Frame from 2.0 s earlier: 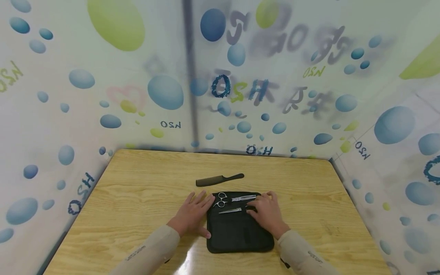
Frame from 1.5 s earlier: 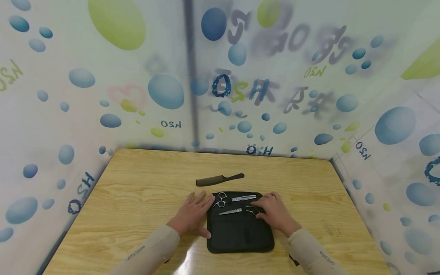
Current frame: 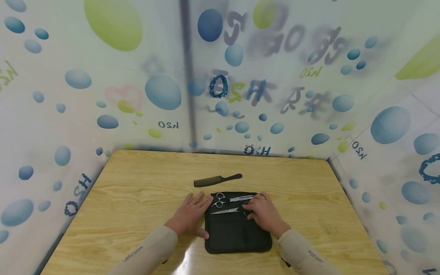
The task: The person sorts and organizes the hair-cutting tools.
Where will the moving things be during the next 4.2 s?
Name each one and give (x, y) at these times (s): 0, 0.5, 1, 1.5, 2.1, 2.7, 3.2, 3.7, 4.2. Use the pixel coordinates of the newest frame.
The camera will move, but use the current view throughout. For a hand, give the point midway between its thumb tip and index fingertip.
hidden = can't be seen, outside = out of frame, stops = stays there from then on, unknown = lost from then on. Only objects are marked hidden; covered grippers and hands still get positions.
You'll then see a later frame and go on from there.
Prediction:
right hand: (241, 212) (242, 211) (256, 203) (264, 201) stops

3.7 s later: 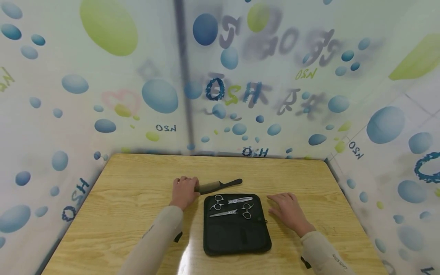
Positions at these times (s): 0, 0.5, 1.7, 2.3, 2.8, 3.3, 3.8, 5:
black handled comb: (218, 186) (218, 184) (228, 199) (230, 206) (230, 215) (230, 218) (230, 219) (226, 233)
left hand: (195, 191) (196, 191) (206, 199) (209, 204) (219, 213) (220, 218) (211, 219) (206, 230)
right hand: (264, 204) (264, 204) (247, 199) (245, 207) (241, 215) (239, 218) (247, 212) (257, 233)

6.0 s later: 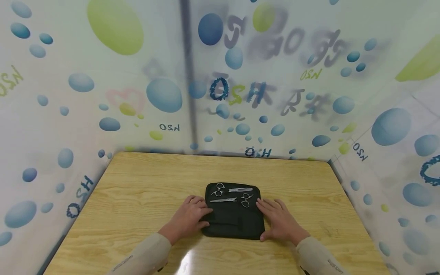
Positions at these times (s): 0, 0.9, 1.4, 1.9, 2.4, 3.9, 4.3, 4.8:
black handled comb: (223, 219) (232, 220) (228, 220) (230, 220) stops

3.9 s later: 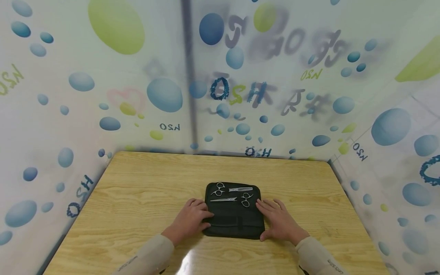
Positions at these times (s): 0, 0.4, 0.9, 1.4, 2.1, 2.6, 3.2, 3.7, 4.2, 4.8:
left hand: (208, 221) (205, 219) (207, 221) (207, 221) (201, 195) (204, 194) (206, 194) stops

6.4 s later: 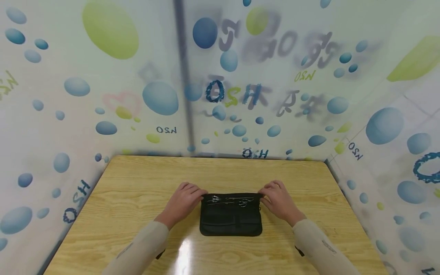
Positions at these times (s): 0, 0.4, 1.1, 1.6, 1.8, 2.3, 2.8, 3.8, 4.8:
left hand: (202, 196) (201, 201) (201, 210) (200, 218) (200, 222) (202, 228) (217, 224) (216, 219) (213, 212)
right hand: (255, 197) (256, 202) (257, 208) (258, 214) (258, 217) (256, 219) (257, 211) (254, 208) (257, 204)

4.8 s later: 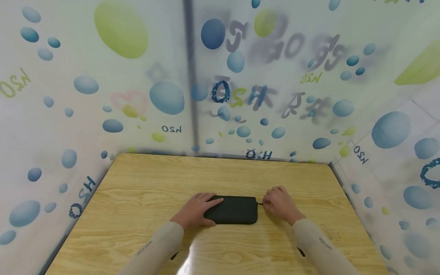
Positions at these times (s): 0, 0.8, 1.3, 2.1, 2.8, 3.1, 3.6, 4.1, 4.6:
right hand: (260, 205) (261, 220) (256, 227) (247, 230) (246, 229) (244, 230) (234, 230) (232, 228) (241, 214)

